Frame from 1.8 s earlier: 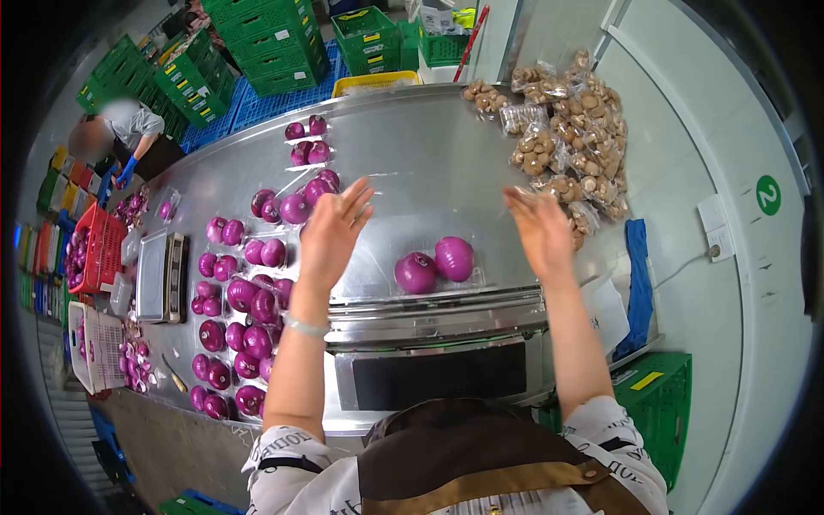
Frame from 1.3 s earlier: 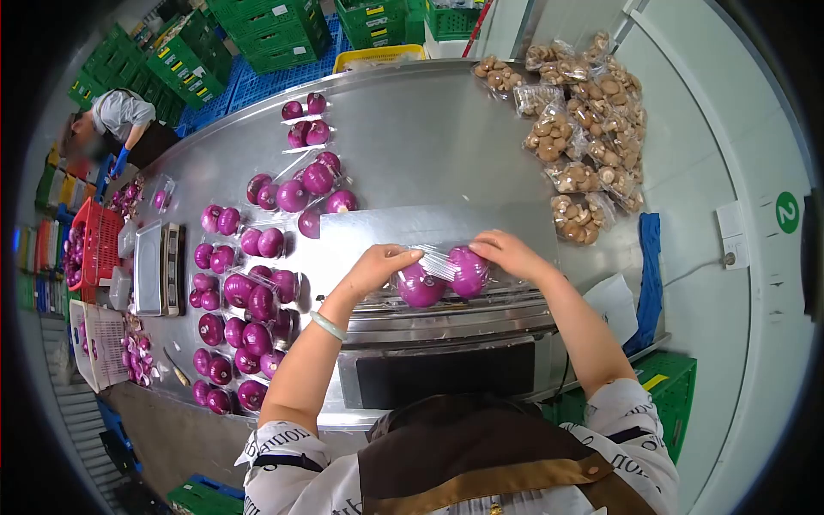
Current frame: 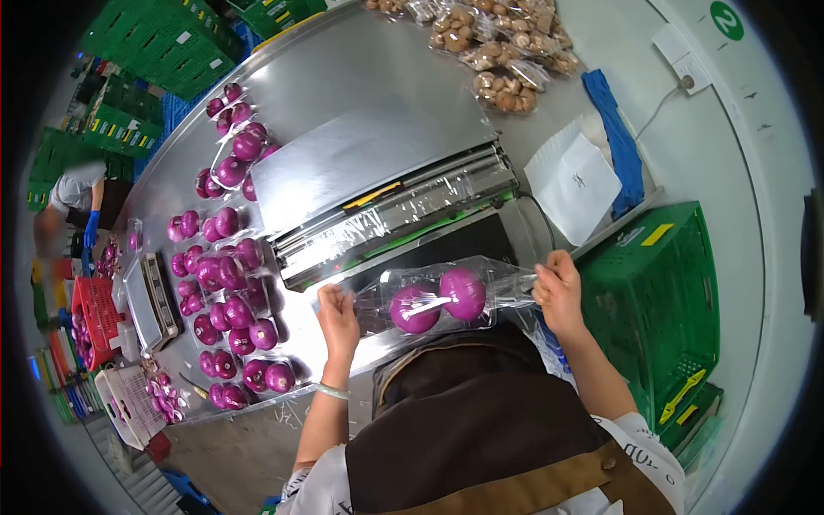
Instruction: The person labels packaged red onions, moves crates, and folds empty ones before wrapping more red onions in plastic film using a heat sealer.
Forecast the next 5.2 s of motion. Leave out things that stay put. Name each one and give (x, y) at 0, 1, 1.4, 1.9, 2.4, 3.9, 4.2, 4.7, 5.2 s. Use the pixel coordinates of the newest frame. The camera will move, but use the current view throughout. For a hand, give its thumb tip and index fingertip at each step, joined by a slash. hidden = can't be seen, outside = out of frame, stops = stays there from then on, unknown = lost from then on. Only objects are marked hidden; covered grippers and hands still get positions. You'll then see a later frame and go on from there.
clear tray of two red onions: (438, 300) (542, 415) (606, 323) (659, 248) stops
clear tray of two red onions: (229, 314) (229, 314) (229, 314) (229, 314) (229, 314) (229, 316) (294, 208) (367, 158) (367, 158)
left hand: (346, 294)/(341, 291) (573, 371)/(590, 353) (594, 318)/(595, 309) (589, 262)/(587, 260) (444, 289)/(447, 284) (186, 315)/(207, 316) (232, 223)/(251, 215) (283, 239)/(280, 238) (275, 230)/(277, 245)
right hand: (539, 267)/(550, 268) (542, 331)/(550, 313) (664, 288)/(640, 268) (677, 248)/(664, 245) (695, 231)/(697, 225) (246, 320)/(254, 304) (334, 194)/(332, 185) (479, 149)/(482, 134) (490, 157)/(493, 168)

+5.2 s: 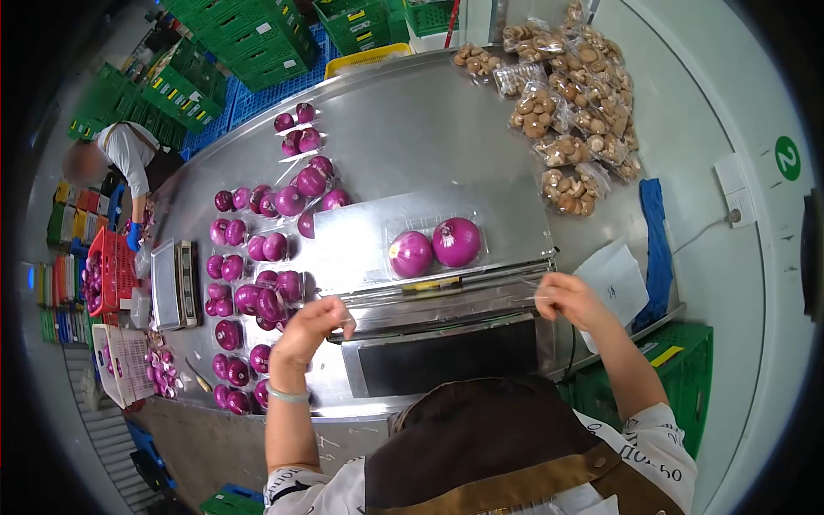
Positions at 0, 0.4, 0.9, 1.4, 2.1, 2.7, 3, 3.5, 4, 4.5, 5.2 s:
clear tray of two red onions: (434, 247) (434, 247) (434, 267) (452, 372) (480, 392) (490, 454) (545, 486) (647, 415) (623, 387) hidden hidden
left hand: (341, 309)/(339, 321) (392, 215)/(388, 218) (402, 243)/(397, 255) (425, 353)/(414, 365) (400, 363)/(391, 357) (522, 419)/(519, 408) (583, 468)/(596, 457) (613, 386)/(614, 389) (570, 356)/(576, 371) (256, 342)/(265, 331) (229, 289)/(246, 288)
right hand: (546, 291)/(546, 299) (467, 194)/(468, 195) (463, 224)/(462, 239) (480, 343)/(481, 347) (565, 385)/(569, 383) (496, 444)/(491, 433) (552, 438)/(557, 426) (688, 414)/(671, 400) (643, 380)/(632, 378) (665, 374)/(663, 366) (273, 321)/(283, 301)

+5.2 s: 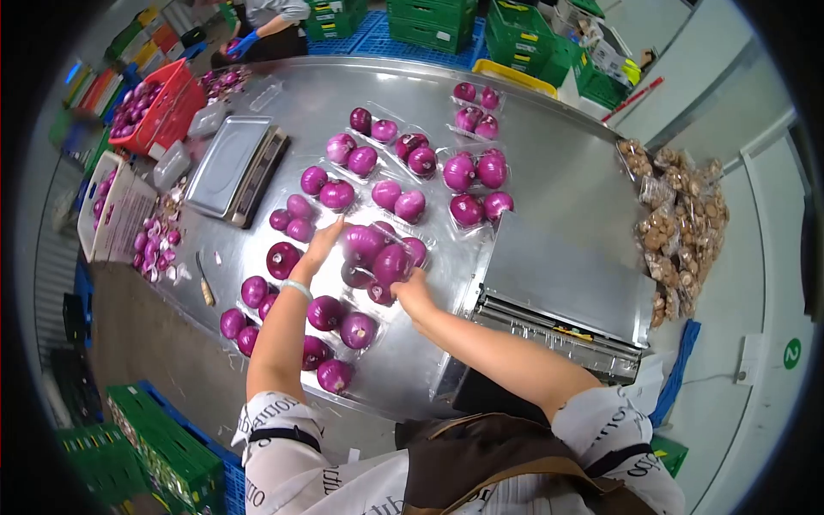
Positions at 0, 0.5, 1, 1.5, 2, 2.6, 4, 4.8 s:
clear tray of two red onions: (377, 254) (431, 252) (595, 303) (592, 299) (592, 299) (590, 320) (538, 423) (586, 514)
left hand: (339, 217)/(351, 226) (383, 213)/(400, 223) (577, 281)/(568, 285) (525, 330)/(514, 333) (596, 228)/(591, 235) (589, 283)/(568, 297) (530, 379)/(534, 372) (615, 504)/(618, 497)
right hand: (392, 286)/(405, 268) (467, 293)/(472, 257) (624, 338)/(620, 314) (612, 358)/(614, 362) (657, 269)/(650, 268) (633, 302)/(616, 313) (585, 438)/(589, 437) (604, 471)/(601, 467)

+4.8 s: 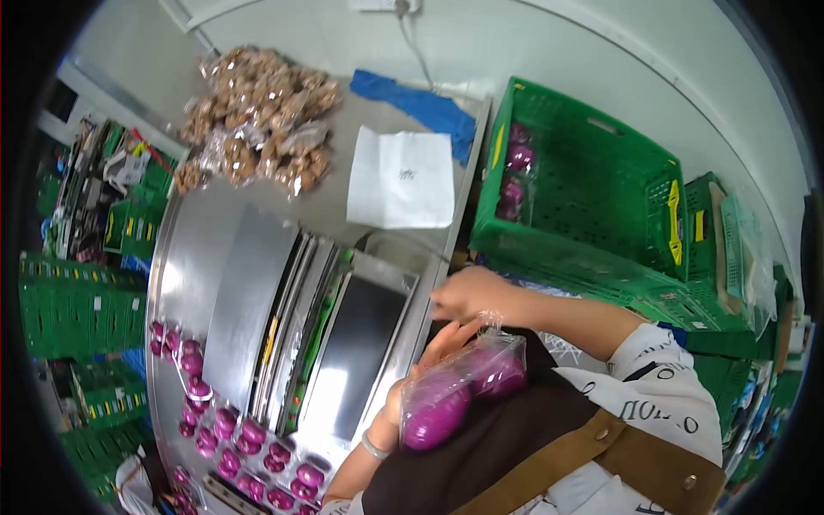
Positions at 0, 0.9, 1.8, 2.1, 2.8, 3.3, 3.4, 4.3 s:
clear tray of two red onions: (463, 391) (566, 165) hidden hidden hidden hidden hidden hidden
clear tray of two red onions: (239, 429) (239, 429) (239, 429) (239, 429) (254, 434) (208, 423) (212, 387) (243, 319)
left hand: (454, 355)/(461, 328) (494, 236)/(498, 233) (296, 449)/(297, 443) (258, 479)/(261, 475) (233, 440)/(243, 436) (187, 435)/(197, 434) (192, 405)/(201, 404) (270, 392)/(274, 397)
right hand: (436, 314)/(443, 301) (578, 131)/(574, 143) (285, 295)/(293, 314) (198, 449)/(205, 437) (241, 422)/(254, 422) (197, 407)/(206, 398) (199, 369)/(207, 356) (301, 293)/(304, 282)

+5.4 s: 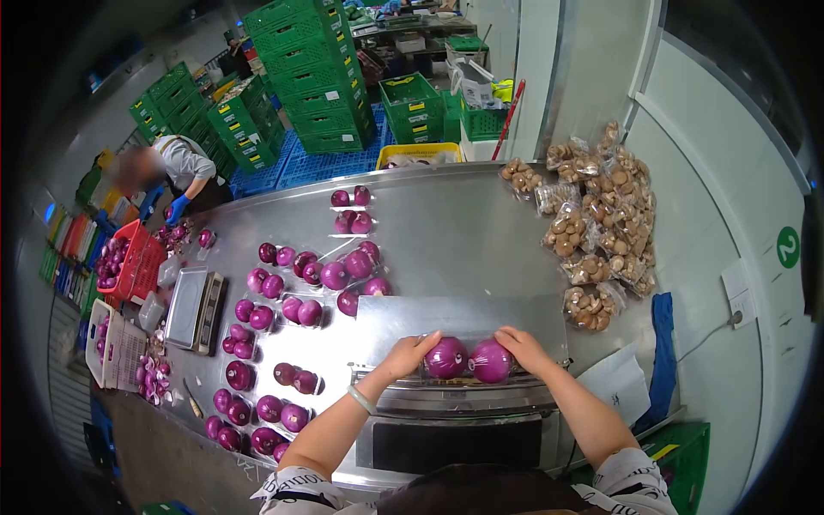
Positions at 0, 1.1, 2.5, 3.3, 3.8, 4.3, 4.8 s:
clear tray of two red onions: (467, 359) (468, 469) outside (613, 504) hidden hidden hidden
left hand: (439, 334)/(433, 354) (396, 443)/(383, 442) outside (587, 489)/(588, 489) (308, 404)/(312, 401) (274, 382)/(273, 376) (271, 374)/(274, 363)
right hand: (497, 332)/(494, 337) (539, 462)/(545, 458) outside (628, 507)/(621, 504) (597, 454)/(596, 446) (290, 401)/(297, 386) (315, 393)/(323, 390)

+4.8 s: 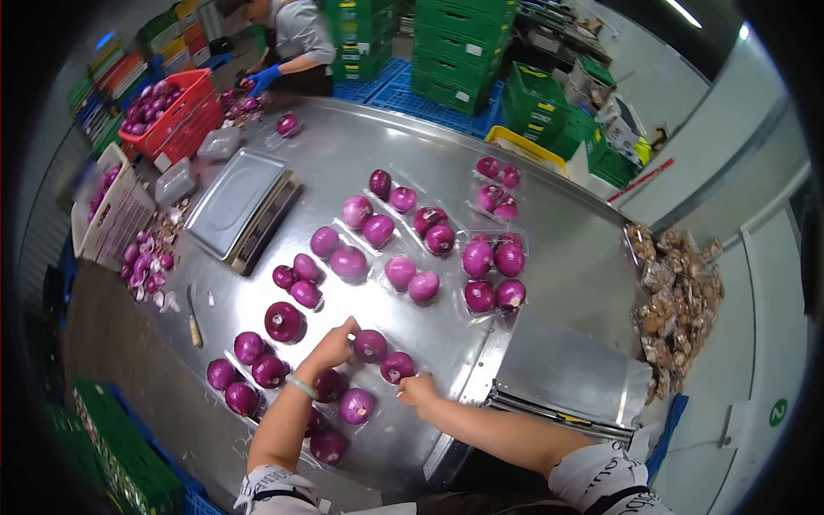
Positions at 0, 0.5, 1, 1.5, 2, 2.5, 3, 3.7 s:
clear tray of two red onions: (384, 357) (501, 367) (594, 390) (603, 394) (603, 394) (600, 400) (593, 480) (564, 489)
left hand: (349, 346)/(357, 332) (452, 362)/(464, 338) (563, 396)/(565, 372) (526, 425)/(515, 424) (628, 372)/(625, 377) (590, 377)/(572, 377) (577, 452)/(545, 474) (513, 461)/(505, 462)
right hand: (397, 385)/(404, 381) (536, 389)/(544, 362) (615, 408)/(617, 387) (606, 444)/(611, 445) (699, 408)/(695, 409) (616, 384)/(605, 384) (619, 456)/(600, 462) (598, 484)/(601, 480)

